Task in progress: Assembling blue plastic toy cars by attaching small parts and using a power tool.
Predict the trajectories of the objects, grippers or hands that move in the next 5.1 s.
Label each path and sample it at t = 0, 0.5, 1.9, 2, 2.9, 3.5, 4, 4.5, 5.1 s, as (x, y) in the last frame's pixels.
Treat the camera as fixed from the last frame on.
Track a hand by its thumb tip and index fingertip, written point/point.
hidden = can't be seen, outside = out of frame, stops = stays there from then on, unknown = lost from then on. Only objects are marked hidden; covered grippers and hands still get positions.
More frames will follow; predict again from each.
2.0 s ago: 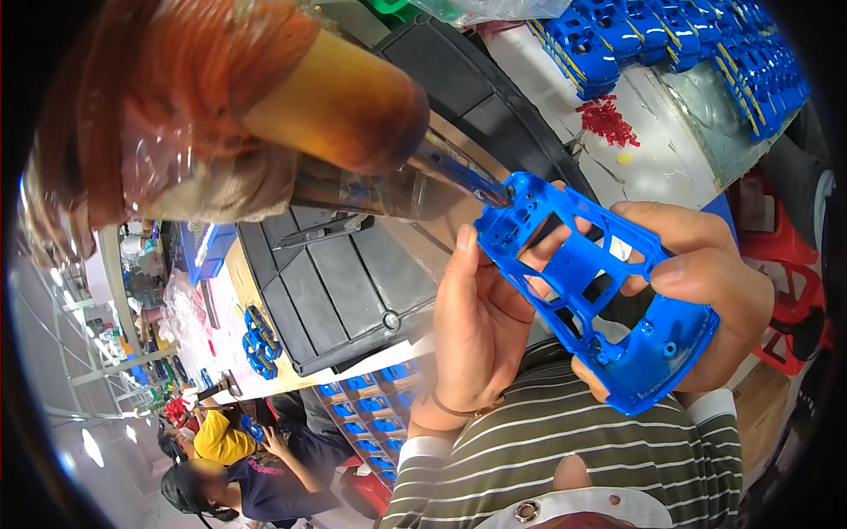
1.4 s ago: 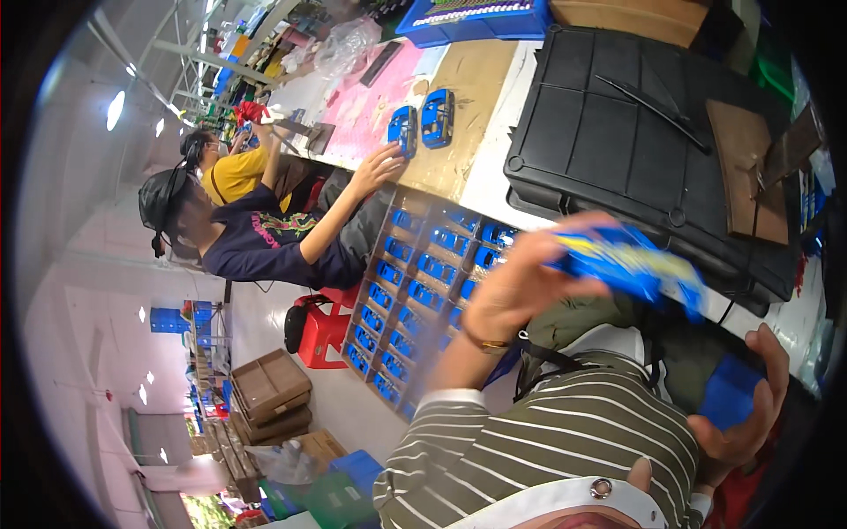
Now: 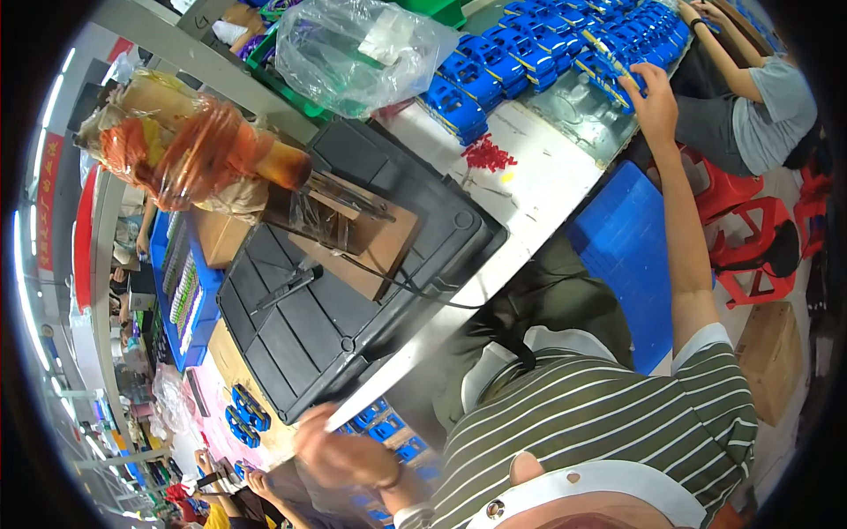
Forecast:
blue toy car shell: (611, 66) (508, 303) (502, 301) (500, 302) (502, 317) (486, 319) (493, 321) (516, 323) (517, 325)
small red plastic part: hidden hidden (527, 265) (528, 271) (516, 299) (500, 292) (508, 302) (532, 310) (519, 322)
left hand: (321, 438)/(318, 416) (520, 317)/(492, 247) (561, 311)/(499, 264) (561, 312)/(498, 267) (561, 312)/(502, 284) (544, 323)/(486, 295) (542, 325)/(487, 296) (546, 350)/(507, 298) (515, 331)/(516, 309)
right hand: (625, 79)/(634, 69) (560, 296)/(535, 277) (532, 253)/(530, 260) (533, 261)/(530, 267) (522, 291)/(526, 284) (526, 301)/(513, 281) (525, 326)/(516, 297) (519, 308)/(510, 278) (522, 292)/(507, 275)

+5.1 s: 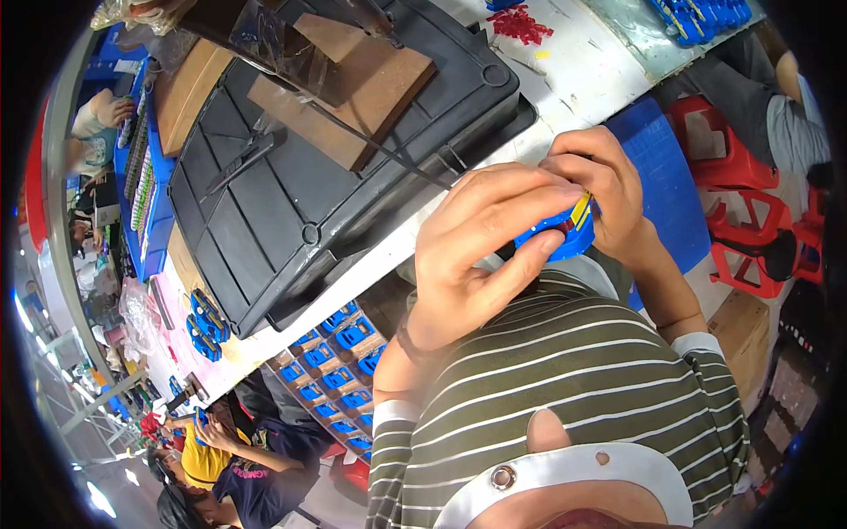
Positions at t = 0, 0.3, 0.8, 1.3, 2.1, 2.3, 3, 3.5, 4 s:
blue toy car shell: (561, 230) (567, 234) (638, 181) (647, 78) (523, 218) (526, 210) (519, 217) (529, 204) (529, 218)
small red plastic part: hidden hidden hidden hidden hidden hidden (564, 41) (565, 149) (544, 191)
left hand: (553, 237)/(564, 206) (556, 244)/(568, 216) (270, 373)/(276, 358) (187, 365)/(186, 361) (499, 235)/(520, 168) (557, 215)/(515, 153) (553, 231)/(528, 174) (567, 206)/(530, 157) (562, 219)/(510, 171)
right hand: (552, 189)/(548, 160) (551, 199)/(545, 172) (634, 167)/(614, 141) (652, 76)/(640, 56) (536, 219)/(521, 168) (550, 193)/(539, 152) (575, 35)/(564, 35) (566, 132)/(561, 143) (550, 180)/(544, 174)

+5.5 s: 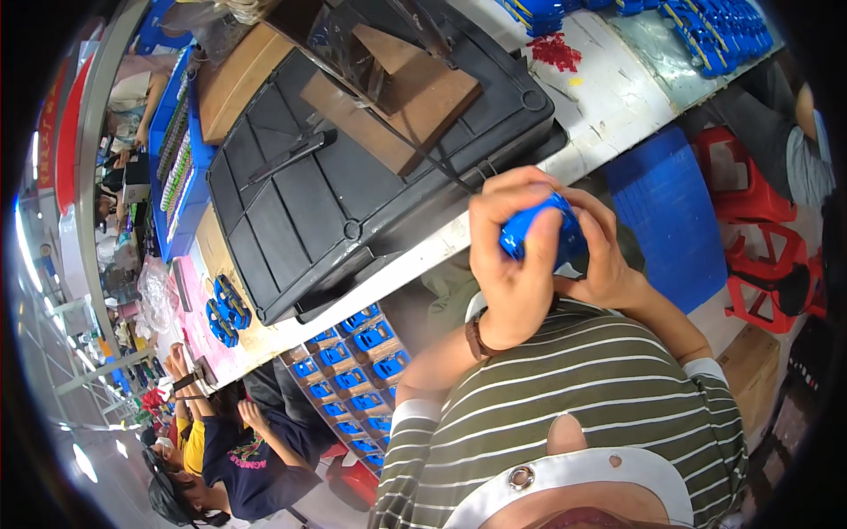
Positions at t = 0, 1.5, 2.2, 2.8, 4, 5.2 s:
blue toy car shell: (543, 231) (535, 226) (559, 196) (531, 148) (548, 175) (545, 176)
left hand: (553, 219)/(534, 197) (537, 217)/(516, 185) (445, 134)/(501, 109) (385, 89)/(467, 72) (356, 80)/(469, 60) (352, 83)/(452, 59)
right hand: (537, 275)/(573, 215) (536, 275)/(572, 237) (564, 269)/(599, 172) (534, 219)/(572, 78) (540, 254)/(571, 80) (537, 268)/(592, 101)

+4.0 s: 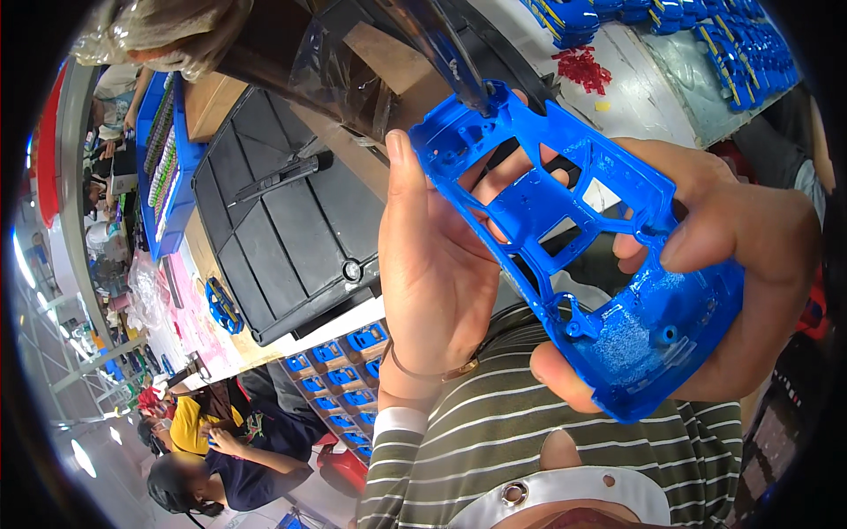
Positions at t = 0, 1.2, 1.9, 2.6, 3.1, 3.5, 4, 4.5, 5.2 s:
blue toy car shell: (576, 245) (572, 247) (568, 245) (562, 210) (607, 256) (228, 390) (215, 317) (215, 334) (215, 334)
blue toy car shell: hidden hidden hidden hidden hidden hidden (750, 72) (737, 72) (580, 296)
left hand: (362, 122)/(505, 96) (356, 128)/(485, 93) (356, 119)/(493, 94) (394, 130)/(492, 96) (440, 241)/(541, 218) (231, 424)/(210, 395) (228, 328)/(209, 314) (203, 389)/(190, 391) (602, 320)/(586, 252)
right hand: (560, 353)/(669, 256) (556, 368)/(676, 266) (551, 371)/(664, 273) (549, 320)/(655, 204) (573, 379)/(641, 318) (569, 412)/(593, 360) (730, 112)/(740, 99) (736, 105)/(745, 100) (626, 76)/(623, 66)

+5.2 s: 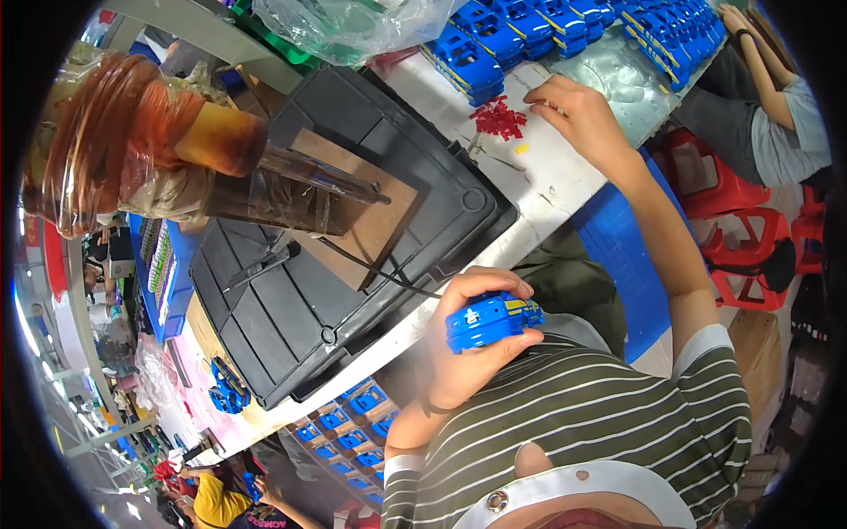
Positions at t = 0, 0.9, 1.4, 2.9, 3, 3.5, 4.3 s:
blue toy car shell: (492, 321) (496, 306) (490, 318) (472, 357) (471, 328) (478, 302) (436, 248)
small red plastic part: hidden (541, 155) (543, 278) hidden hidden hidden hidden
left hand: (543, 338)/(510, 284) (553, 326)/(519, 269) (535, 324)/(509, 267) (524, 343)/(490, 300) (489, 321)/(470, 284) (389, 274)/(419, 226) (327, 234)/(387, 189)
right hand: (539, 112)/(535, 103) (555, 158)/(552, 146) (548, 282)/(553, 268) (533, 348)/(528, 257) (504, 351)/(506, 266) (528, 340)/(522, 258) (485, 279)/(473, 152)

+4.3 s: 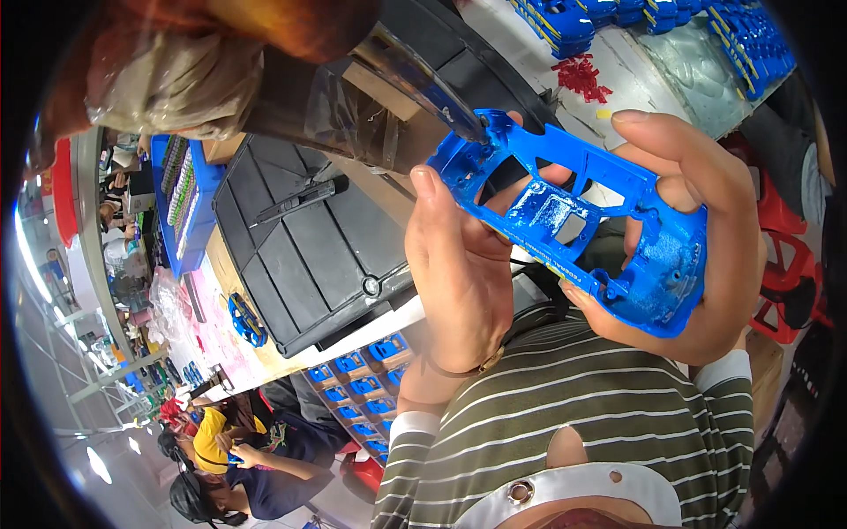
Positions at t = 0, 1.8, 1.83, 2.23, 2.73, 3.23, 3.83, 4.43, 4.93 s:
blue toy car shell: (569, 218) (572, 241) (572, 240) (576, 238) (575, 228) (577, 238) (569, 242) (579, 221) (580, 228)
left hand: (398, 172)/(473, 128) (378, 178)/(489, 129) (377, 185)/(489, 131) (364, 171)/(491, 123) (381, 148)/(486, 115) (371, 164)/(474, 117) (366, 128)/(472, 123) (404, 180)/(509, 118) (394, 183)/(511, 128)
right hand: (580, 255)/(637, 113) (599, 329)/(659, 95) (597, 325)/(662, 91) (594, 320)/(640, 83) (602, 318)/(615, 89) (606, 335)/(614, 94) (597, 305)/(623, 96) (588, 258)/(633, 115) (585, 278)/(643, 108)

